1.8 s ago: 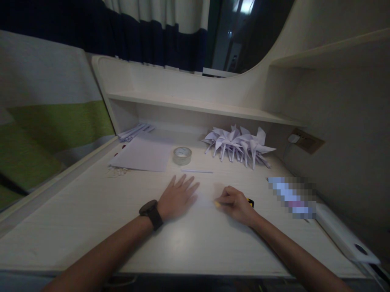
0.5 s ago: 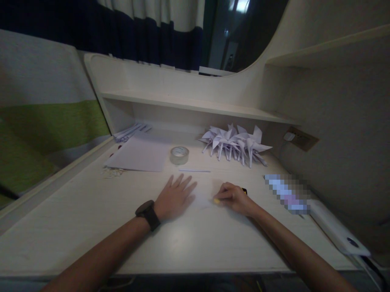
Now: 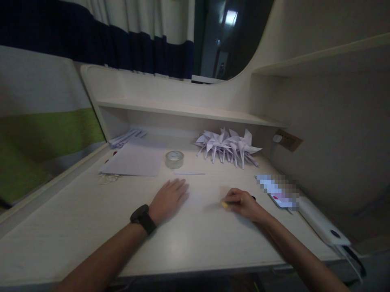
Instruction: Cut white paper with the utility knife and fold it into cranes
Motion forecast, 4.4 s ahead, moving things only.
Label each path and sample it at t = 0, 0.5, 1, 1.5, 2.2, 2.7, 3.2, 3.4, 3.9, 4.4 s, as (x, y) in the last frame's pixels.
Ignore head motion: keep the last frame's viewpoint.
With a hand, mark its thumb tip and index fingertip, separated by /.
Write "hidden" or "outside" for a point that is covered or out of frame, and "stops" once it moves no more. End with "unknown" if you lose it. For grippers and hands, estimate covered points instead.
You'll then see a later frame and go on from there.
yellow utility knife: (235, 202) (233, 199) (244, 202) stops
creased white paper square: (190, 199) (183, 194) (184, 196) (185, 195) (189, 192) (184, 193) (187, 188) (189, 189) (187, 192) (190, 195)
left hand: (187, 193)/(189, 185) (181, 198)/(181, 178) (180, 192)/(182, 179) (182, 179)/(182, 178) (178, 183)/(181, 180) (175, 178)/(175, 176) (178, 183)/(176, 176) (177, 187)/(178, 183) (178, 189)/(179, 187) (173, 185)/(176, 183)
right hand: (225, 207)/(222, 203) (230, 199)/(226, 193) (188, 196)/(187, 187) (198, 188)/(194, 194) (209, 181)/(209, 182) (203, 175)/(199, 178) (199, 189)/(197, 186) (203, 189)/(199, 185) (206, 193)/(201, 185) (211, 190)/(207, 185)

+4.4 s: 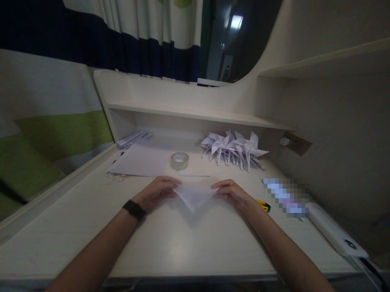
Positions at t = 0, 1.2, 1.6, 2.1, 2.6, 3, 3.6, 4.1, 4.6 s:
yellow utility knife: (258, 204) (258, 204) (258, 204) (258, 204) (248, 202) (246, 205) (247, 210) (244, 211) (240, 211)
creased white paper square: (195, 197) (195, 207) (200, 209) (202, 209) (202, 205) stops
left hand: (178, 187)/(181, 185) (170, 217)/(183, 212) (198, 229)/(203, 205) (196, 230)/(201, 206) (205, 208)/(209, 197) (204, 207)/(208, 197) (206, 209)/(212, 199) (205, 212)/(211, 202) (204, 212)/(213, 202)
right hand: (216, 193)/(212, 188) (220, 223)/(207, 212) (207, 241)/(199, 212) (226, 236)/(215, 216) (234, 202)/(232, 196) (233, 207)/(228, 201) (229, 212)/(225, 210) (227, 214)/(223, 210) (229, 215)/(222, 212)

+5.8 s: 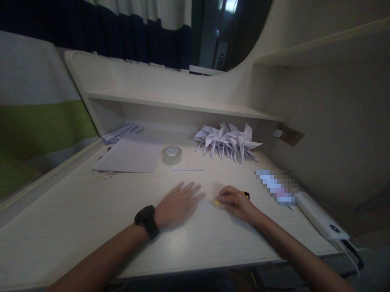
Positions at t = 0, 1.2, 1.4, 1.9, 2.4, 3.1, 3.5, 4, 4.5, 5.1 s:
yellow utility knife: (228, 200) (239, 204) (238, 204) (239, 204) (238, 204) (237, 202) (241, 201) (226, 200) (226, 190) (225, 193)
creased white paper square: (199, 200) (199, 200) (199, 200) (198, 202) (191, 185) (182, 198) (189, 198) (189, 202) (192, 196) (181, 190)
left hand: (196, 206)/(206, 196) (196, 216)/(193, 194) (196, 215)/(193, 197) (190, 206)/(190, 210) (179, 175)/(175, 154) (165, 194)/(167, 187) (188, 196)/(196, 194) (187, 196)/(190, 196) (191, 189)/(196, 189) (195, 197)/(195, 199)
right hand: (219, 205)/(215, 203) (230, 209)/(225, 207) (230, 209)/(225, 206) (230, 209)/(225, 206) (230, 208)/(224, 205) (229, 206)/(224, 202) (234, 204)/(228, 200) (217, 200)/(213, 198) (219, 191)/(214, 188) (217, 192)/(214, 190)

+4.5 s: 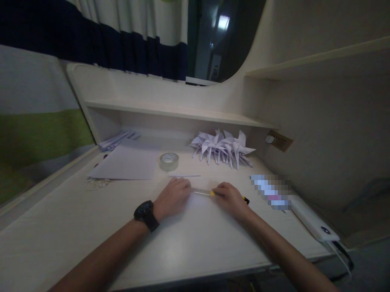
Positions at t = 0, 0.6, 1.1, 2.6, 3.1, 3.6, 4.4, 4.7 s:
yellow utility knife: (222, 195) (221, 198) (219, 199) (216, 201) (216, 200) (215, 199) (214, 198) (212, 193)
creased white paper square: (190, 202) (178, 196) (180, 194) (184, 198) stops
left hand: (188, 195)/(193, 196) (192, 204)/(192, 205) (190, 201)/(193, 199) (191, 203)/(198, 193) (189, 201)/(197, 192) unknown
right hand: (216, 197)/(211, 194) (214, 197)/(211, 196) (212, 200)/(208, 196) (208, 202)/(203, 200) (208, 203)/(202, 200) (207, 202)/(202, 200) (205, 201)/(202, 200) (203, 198)/(199, 196)

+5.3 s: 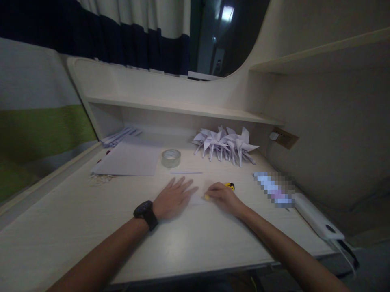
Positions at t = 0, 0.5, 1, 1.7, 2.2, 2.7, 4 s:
yellow utility knife: (217, 192) (228, 201) (236, 197) (234, 186) (217, 190) (212, 176) (240, 201)
creased white paper square: (187, 195) (187, 195) (183, 192) (177, 194) (179, 202) (179, 202) (174, 200)
left hand: (190, 198)/(198, 189) (190, 196)/(196, 185) (183, 196)/(174, 186) (195, 214)/(198, 200) (194, 194)/(194, 196) (187, 187)/(187, 193) (190, 212)/(198, 204)
right hand: (208, 198)/(204, 196) (222, 206)/(216, 203) (229, 199)/(225, 194) (228, 186)/(229, 180) (212, 195)/(208, 191) (211, 204)/(216, 206) (216, 201)/(215, 200)

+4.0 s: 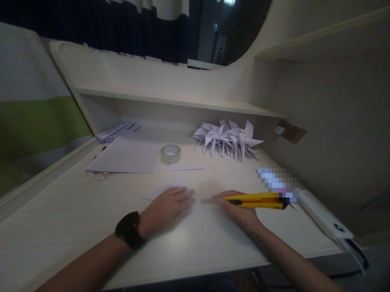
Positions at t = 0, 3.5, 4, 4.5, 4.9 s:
left hand: (191, 211)/(199, 203) (193, 218)/(202, 206) stops

